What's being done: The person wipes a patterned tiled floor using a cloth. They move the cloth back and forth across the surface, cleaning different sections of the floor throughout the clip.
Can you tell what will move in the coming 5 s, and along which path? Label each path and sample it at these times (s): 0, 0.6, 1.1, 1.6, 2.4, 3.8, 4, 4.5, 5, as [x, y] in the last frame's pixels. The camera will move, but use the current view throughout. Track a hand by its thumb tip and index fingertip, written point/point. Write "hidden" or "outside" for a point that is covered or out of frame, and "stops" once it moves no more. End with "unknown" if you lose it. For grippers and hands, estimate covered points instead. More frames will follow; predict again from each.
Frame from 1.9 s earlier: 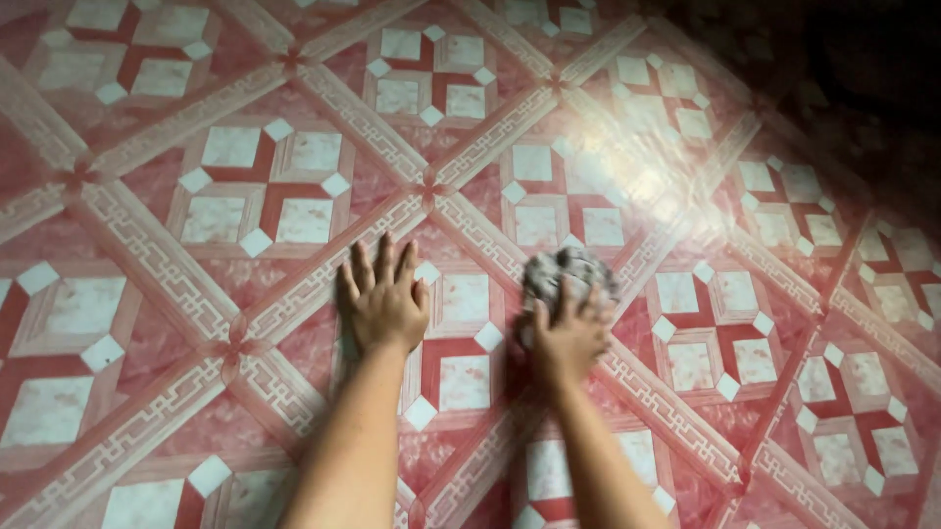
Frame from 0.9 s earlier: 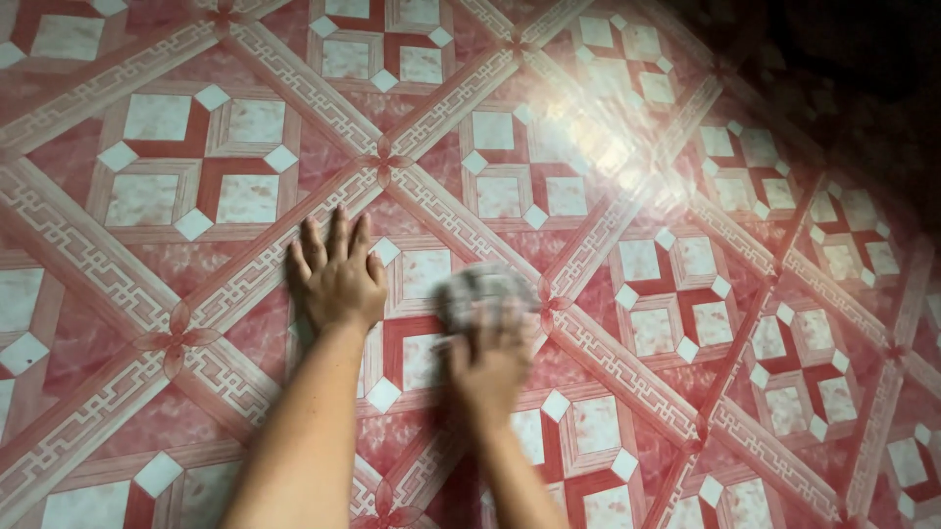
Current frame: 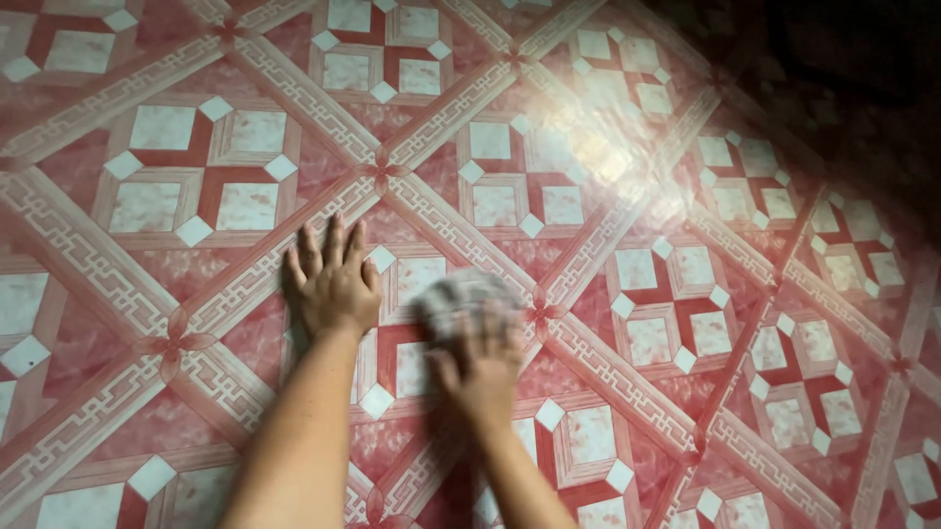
crumpled gray cloth: [470, 313] [661, 334] [555, 330] [555, 330] [332, 294] [581, 212] [496, 198] [601, 197] [620, 204]
left hand: [367, 265]/[360, 225] [367, 262]/[361, 223] [373, 263]/[365, 220] [542, 322]/[545, 285] [391, 331]/[364, 268] [392, 285]/[370, 252] [391, 267]/[374, 235] [407, 257]/[387, 220] [411, 266]/[392, 227]
right hand: [434, 354]/[458, 312] [630, 345]/[660, 339] [667, 377]/[682, 344] [660, 373]/[681, 342] [674, 373]/[692, 341] [546, 206]/[566, 188] [463, 199]/[479, 167] [585, 191]/[595, 172] [600, 197]/[615, 178]

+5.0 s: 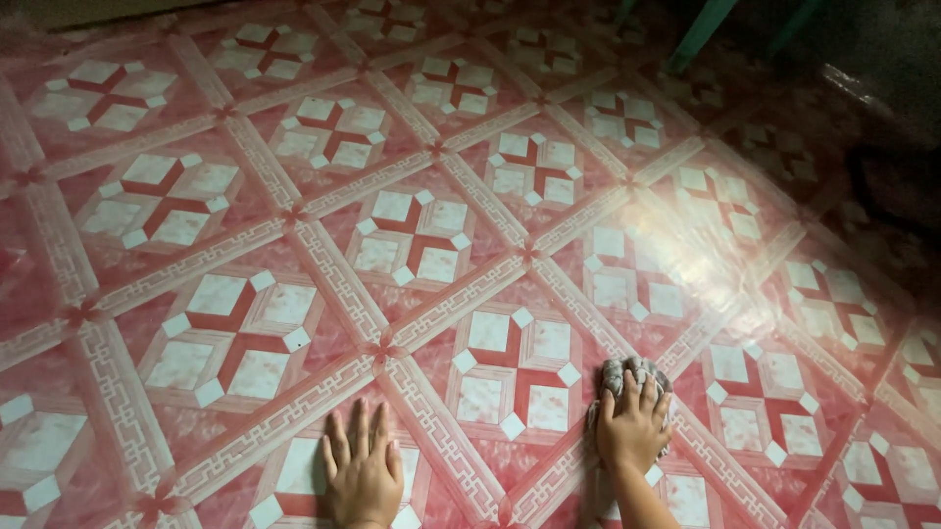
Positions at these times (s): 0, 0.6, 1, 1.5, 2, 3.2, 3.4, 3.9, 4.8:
crumpled gray cloth: [632, 397] [501, 407] [504, 426] [506, 426] [260, 411] [246, 415] [392, 369] [481, 384] [584, 353]
left hand: [395, 446]/[383, 405] [397, 447]/[386, 404] [397, 446]/[387, 403] [549, 413]/[535, 371] [301, 398]/[261, 394] [293, 402]/[258, 385] [446, 380]/[409, 344] [367, 380]/[355, 346] [367, 377]/[354, 342]
right hand: [607, 394]/[629, 371] [474, 429]/[489, 388] [562, 425]/[573, 388] [562, 423]/[574, 385] [566, 422]/[576, 383] [567, 420]/[579, 381] [568, 419]/[581, 380] [568, 419]/[579, 381] [571, 383]/[580, 347]

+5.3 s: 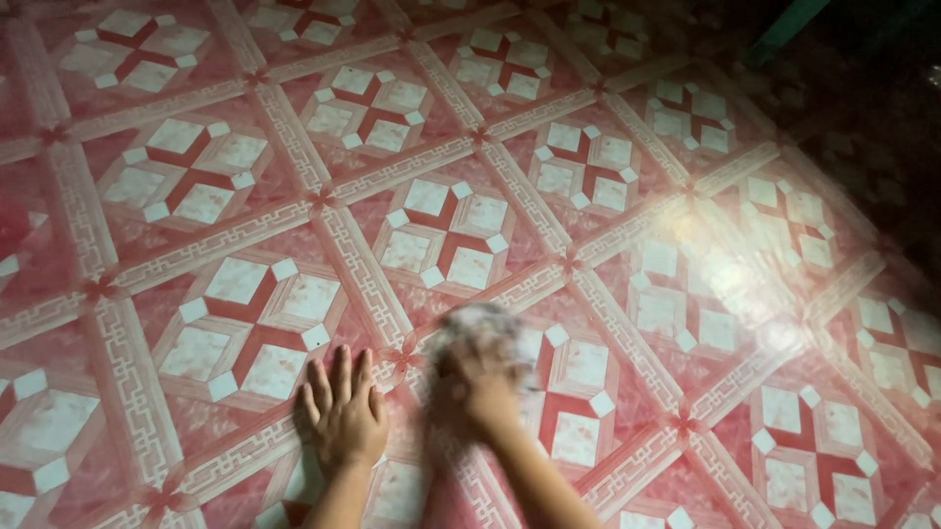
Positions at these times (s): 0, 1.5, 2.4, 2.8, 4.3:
crumpled gray cloth: [484, 348] [650, 429] [631, 381] [478, 413] [455, 421]
left hand: [377, 394]/[365, 350] [355, 443]/[344, 409] [360, 461]/[352, 427] [361, 460]/[352, 429] [502, 460]/[489, 419]
right hand: [458, 388]/[449, 338] [625, 458]/[637, 421] [607, 397]/[619, 370] [522, 418]/[520, 377] [548, 423]/[551, 381]

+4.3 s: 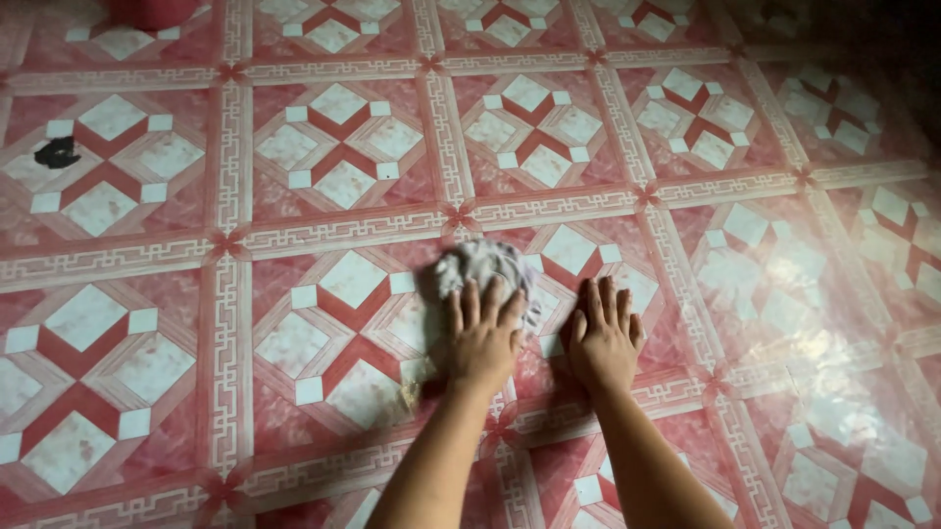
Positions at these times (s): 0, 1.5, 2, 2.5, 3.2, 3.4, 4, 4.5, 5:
crumpled gray cloth: [487, 288] [212, 286] [475, 285] [475, 285] [672, 319] [497, 302] [659, 341] [467, 318] [467, 318]
left hand: [520, 334]/[520, 294] [263, 288]/[236, 267] [428, 298]/[421, 268] [391, 309]/[381, 277] [387, 307]/[377, 276] [387, 310]/[376, 278] [385, 308]/[373, 277] [384, 308]/[372, 277] [423, 285]/[399, 272]
right hand: [577, 315]/[592, 281] [582, 312]/[596, 277] [579, 311]/[593, 277] [560, 300]/[575, 277] [633, 304]/[669, 291] [469, 336]/[483, 290] [616, 337]/[647, 321] [524, 348]/[538, 311] [525, 342]/[542, 306]

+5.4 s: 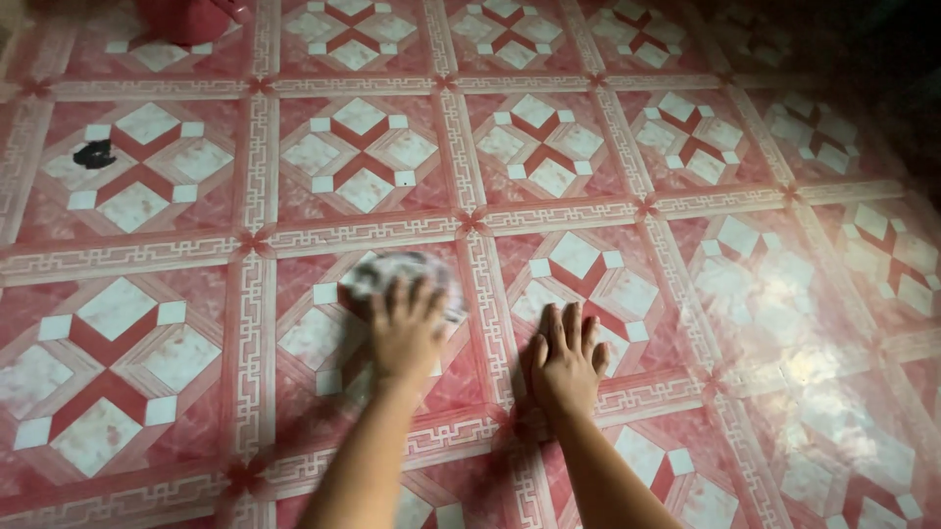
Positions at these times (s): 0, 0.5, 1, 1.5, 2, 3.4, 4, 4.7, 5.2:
crumpled gray cloth: [406, 292] [191, 349] [481, 308] [279, 276] [453, 282] [139, 332] [392, 299] [467, 325] [463, 319]
left hand: [445, 327]/[447, 292] [258, 342]/[221, 320] [507, 349]/[519, 319] [334, 283]/[317, 257] [471, 318]/[483, 291] [206, 334]/[175, 306] [418, 343]/[434, 305] [386, 327]/[381, 295] [388, 322]/[382, 290]
right hand: [537, 339]/[553, 307] [541, 340]/[555, 304] [540, 338]/[553, 306] [539, 338]/[554, 304] [536, 337]/[554, 305] [539, 336]/[553, 301] [541, 335]/[555, 300] [542, 335]/[560, 303] [454, 345]/[463, 301]

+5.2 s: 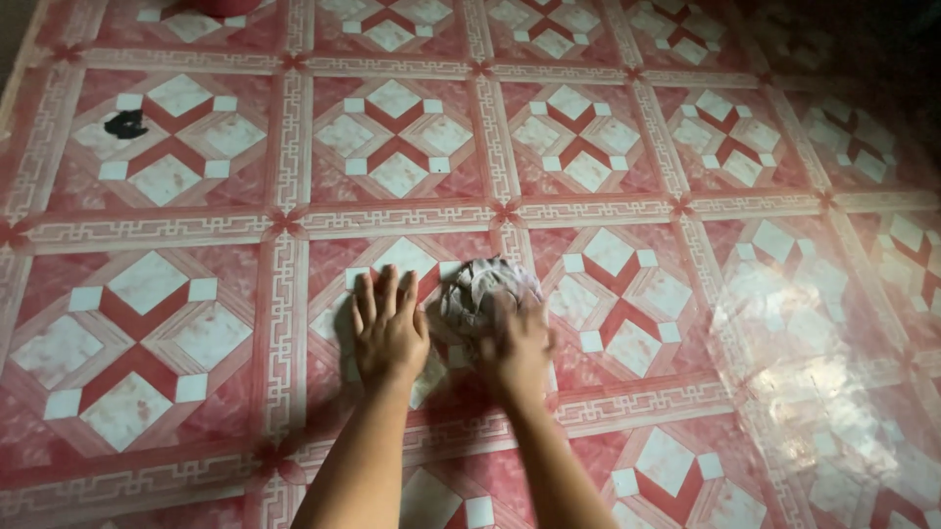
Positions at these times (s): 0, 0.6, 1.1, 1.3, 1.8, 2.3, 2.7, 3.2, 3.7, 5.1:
crumpled gray cloth: [493, 310] [634, 311] [628, 332] [587, 339] [670, 363] [478, 365] [707, 399] [483, 355] [674, 387] [614, 386]
left hand: [418, 309]/[413, 276] [419, 309]/[414, 276] [415, 313]/[412, 281] [414, 313]/[410, 279] [416, 313]/[414, 281] [419, 318]/[419, 287] [418, 316]/[418, 284] [417, 319]/[419, 286] [416, 316]/[418, 283] [295, 356]/[293, 319]
right hand: [483, 335]/[494, 291] [597, 317]/[612, 291] [605, 347]/[627, 326] [553, 334]/[572, 324] [644, 378]/[665, 354] [445, 404]/[453, 371] [677, 398]/[698, 391] [460, 391]/[467, 355] [646, 368]/[678, 366] [587, 396]/[602, 371]

